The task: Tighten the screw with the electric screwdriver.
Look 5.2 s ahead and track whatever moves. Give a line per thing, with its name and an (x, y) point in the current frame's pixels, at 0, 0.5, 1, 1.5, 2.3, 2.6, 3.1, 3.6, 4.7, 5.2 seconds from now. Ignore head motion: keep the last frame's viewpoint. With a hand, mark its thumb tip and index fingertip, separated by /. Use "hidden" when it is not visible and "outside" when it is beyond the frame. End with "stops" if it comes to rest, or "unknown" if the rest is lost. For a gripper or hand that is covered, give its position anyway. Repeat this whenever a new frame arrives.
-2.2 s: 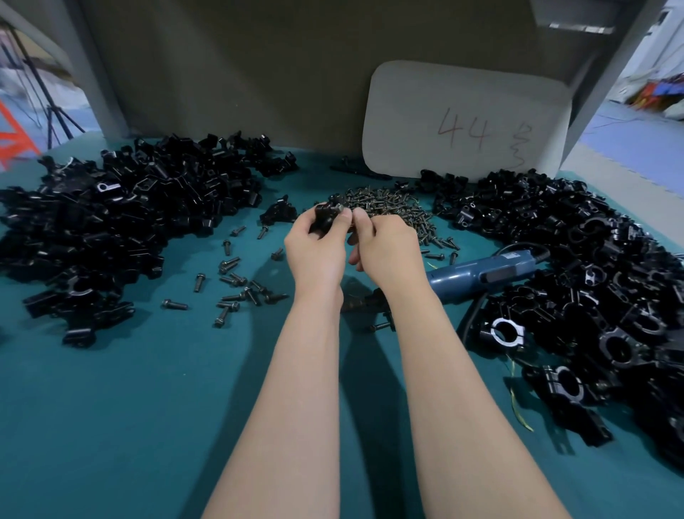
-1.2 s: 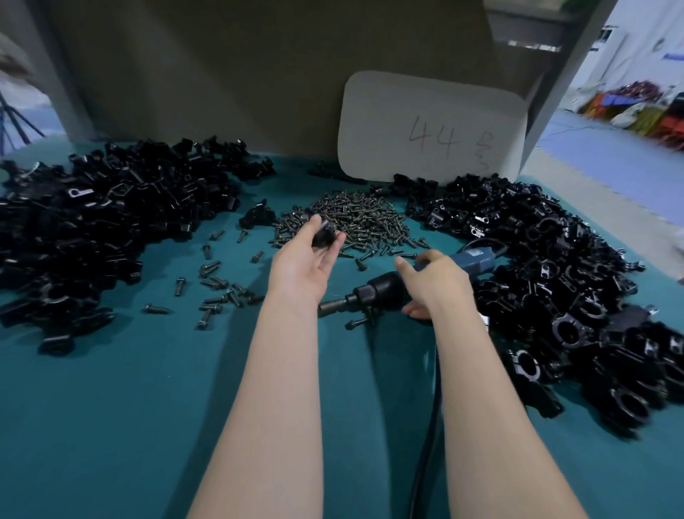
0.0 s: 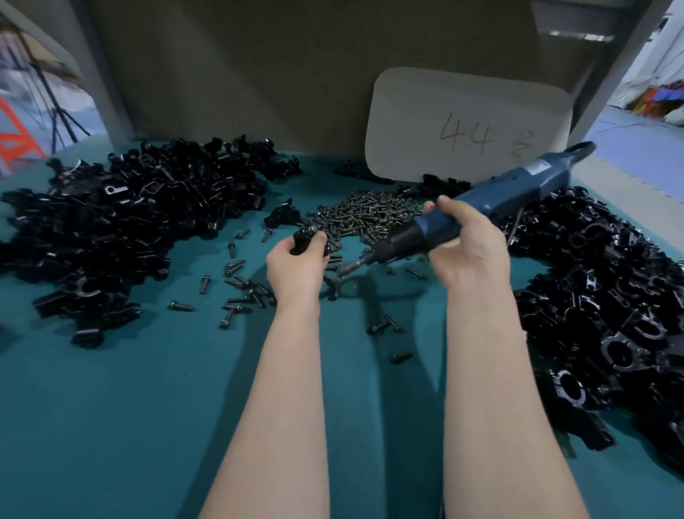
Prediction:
blue electric screwdriver: (470, 207) (474, 224) (470, 217) (469, 197) (465, 189) (465, 188) (485, 191) (506, 193) (464, 210) (467, 210)
black plastic clamp assembly: (305, 240) (319, 246) (320, 247) (314, 241) (313, 242) (315, 243) (306, 234) (297, 225) (305, 228) (291, 211)
left hand: (319, 231)/(313, 235) (333, 236)/(329, 249) (336, 240)/(330, 254) (326, 235)/(319, 249) (326, 237)/(317, 250) (328, 237)/(319, 249) (349, 266)/(335, 280) (321, 229)/(306, 238) (301, 191)/(312, 194) (304, 187)/(304, 195)
right hand: (429, 201)/(444, 199) (520, 195)/(482, 200) (515, 188)/(483, 196) (493, 181)/(486, 191) (482, 177)/(480, 175) (482, 178)/(476, 174) unknown

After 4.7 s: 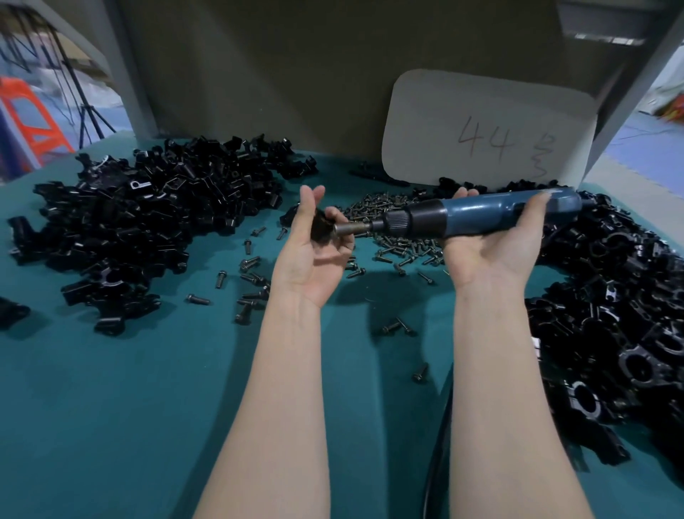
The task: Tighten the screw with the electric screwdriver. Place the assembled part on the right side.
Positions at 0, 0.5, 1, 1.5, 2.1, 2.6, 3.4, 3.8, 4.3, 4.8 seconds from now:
blue electric screwdriver: (481, 214) (485, 214) (478, 209) (473, 188) (467, 181) (460, 184) (465, 160) (510, 174) (446, 260) (441, 259)
black plastic clamp assembly: (321, 227) (307, 210) (297, 215) (292, 218) (295, 223) (294, 223) (314, 237) (315, 223) (357, 233) (469, 232)
left hand: (318, 190)/(329, 193) (321, 187)/(320, 194) (317, 198)/(309, 197) (311, 202)/(306, 205) (312, 203)/(308, 209) (309, 204)/(304, 210) (324, 221)/(328, 235) (305, 207)/(312, 218) (372, 219)/(380, 181) (460, 219)/(485, 170)
right hand: (536, 183)/(492, 183) (535, 173)/(502, 181) (525, 171)/(501, 181) (488, 160)/(494, 163) (476, 152)/(498, 154) (469, 157)/(492, 160) (453, 137)/(447, 130) (535, 114)/(503, 132) (431, 248)/(483, 225) (488, 215)/(474, 261)

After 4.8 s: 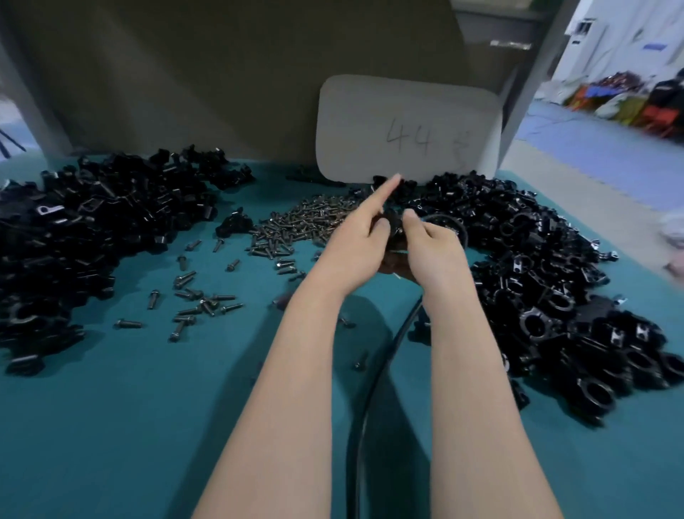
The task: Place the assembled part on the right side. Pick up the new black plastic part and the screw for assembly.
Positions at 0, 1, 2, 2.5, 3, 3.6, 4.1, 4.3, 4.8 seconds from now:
black plastic clamp body: hidden hidden (278, 195) (407, 219) (412, 221) (340, 218) (298, 230) (310, 228) (304, 226)
small black clamp cap: hidden hidden hidden hidden hidden (378, 213) (332, 220) (323, 218) (316, 220)
left hand: (382, 215)/(399, 169) (464, 240)/(475, 242) (263, 175)/(262, 173) (403, 210)/(398, 216) (411, 213)/(405, 216) (338, 206)/(331, 208) (291, 221)/(295, 211) (303, 224)/(306, 212) (303, 232)/(313, 216)
right hand: (407, 209)/(399, 252) (496, 235)/(490, 224) (285, 179)/(270, 178) (458, 225)/(470, 211) (452, 210)/(472, 229) (386, 202)/(387, 195) (332, 219)/(328, 208) (324, 216)/(320, 201) (309, 224)/(318, 215)

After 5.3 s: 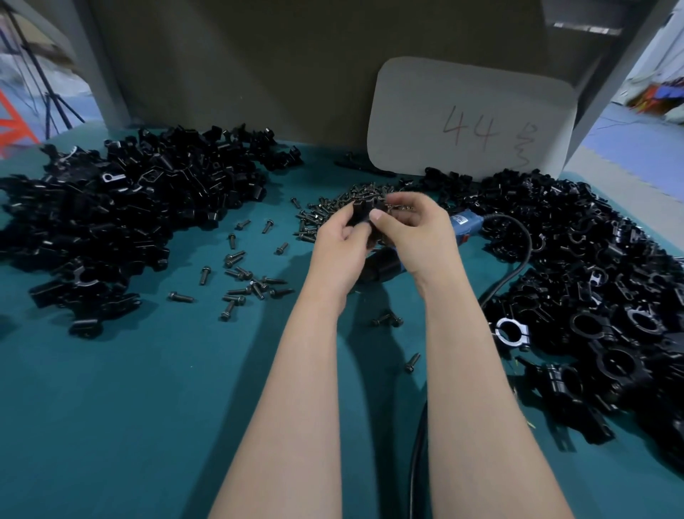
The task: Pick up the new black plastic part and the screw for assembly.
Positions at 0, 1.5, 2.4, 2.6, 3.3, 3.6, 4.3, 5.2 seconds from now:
black plastic clamp body: (360, 213) (360, 207) (363, 204) (363, 204) (335, 224) (331, 221) (336, 218) (372, 219)
small black clamp cap: (374, 209) (373, 200) (376, 197) (376, 196) (343, 227) (342, 227) (350, 224) (384, 213)
metal screw: (394, 318) (394, 318) (394, 318) (394, 318) hidden hidden (367, 230) hidden
left hand: (361, 225)/(377, 203) (373, 205)/(371, 196) (380, 205)/(372, 188) (375, 204)/(369, 189) (331, 210)/(339, 221) (333, 211)/(342, 218) (337, 206)/(348, 213) (379, 228)/(369, 202)
right hand: (371, 211)/(380, 195) (377, 210)/(373, 207) (378, 209)/(375, 204) (376, 207)/(372, 202) (360, 316)/(362, 307) (352, 274)/(353, 268) (384, 240)/(365, 234) (364, 215)/(366, 217)

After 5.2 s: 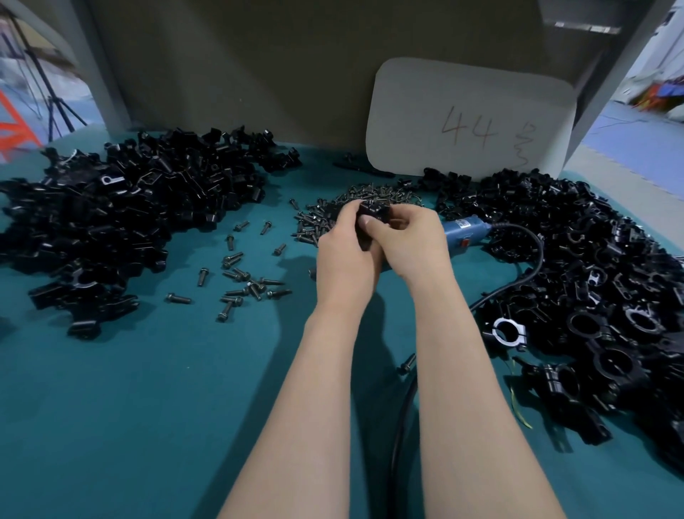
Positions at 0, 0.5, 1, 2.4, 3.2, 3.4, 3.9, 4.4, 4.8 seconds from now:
black plastic clamp body: (369, 219) (375, 219) (369, 215) (335, 229) (354, 231) (351, 225) (341, 223) (279, 224) (315, 223)
small black clamp cap: (381, 214) (386, 211) (378, 210) hidden hidden hidden hidden (296, 229) (312, 227)
metal screw: hidden hidden hidden (384, 200) (361, 221) (353, 215) (343, 212) hidden hidden
left hand: (376, 229)/(366, 203) (385, 230)/(379, 203) (384, 226)/(385, 206) (352, 215)/(349, 224) (369, 225)/(353, 234) (369, 222)/(355, 226) (354, 210)/(339, 229) (291, 209)/(291, 215) (333, 217)/(332, 219)
right hand: (361, 216)/(362, 218) (364, 212)/(372, 224) (356, 218)/(361, 223) (387, 203)/(391, 191) (366, 216)/(367, 218) (355, 202)/(358, 206) (352, 196)/(356, 208) (310, 333)/(338, 329) (353, 214)/(353, 215)

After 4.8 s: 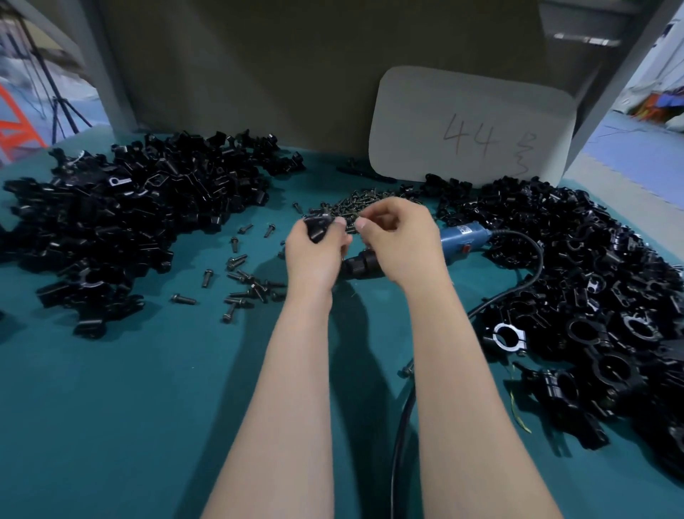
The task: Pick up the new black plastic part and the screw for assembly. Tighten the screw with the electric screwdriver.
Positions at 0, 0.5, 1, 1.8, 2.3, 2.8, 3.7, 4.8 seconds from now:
blue electric screwdriver: (421, 248) (421, 248) (421, 248) (421, 248) (421, 248) (421, 248) (421, 248) (469, 218)
black plastic clamp body: (320, 227) (324, 219) (334, 219) (339, 220) (289, 216) (254, 204) (254, 207) (296, 237)
small black clamp cap: (316, 231) (338, 228) hidden hidden (309, 223) (277, 211) (277, 212) (316, 241)
left hand: (337, 221)/(336, 223) (337, 209)/(336, 214) (354, 210)/(351, 211) (360, 214)/(358, 214) (309, 207)/(303, 209) (272, 190)/(269, 193) (274, 192)/(266, 198) (311, 226)/(304, 237)
right hand: (358, 218)/(358, 220) (368, 224)/(363, 224) (361, 226)/(356, 230) (363, 226)/(370, 253) (384, 369)/(400, 365) (304, 335)/(304, 336) (302, 275)/(304, 259) (472, 193)/(466, 195)

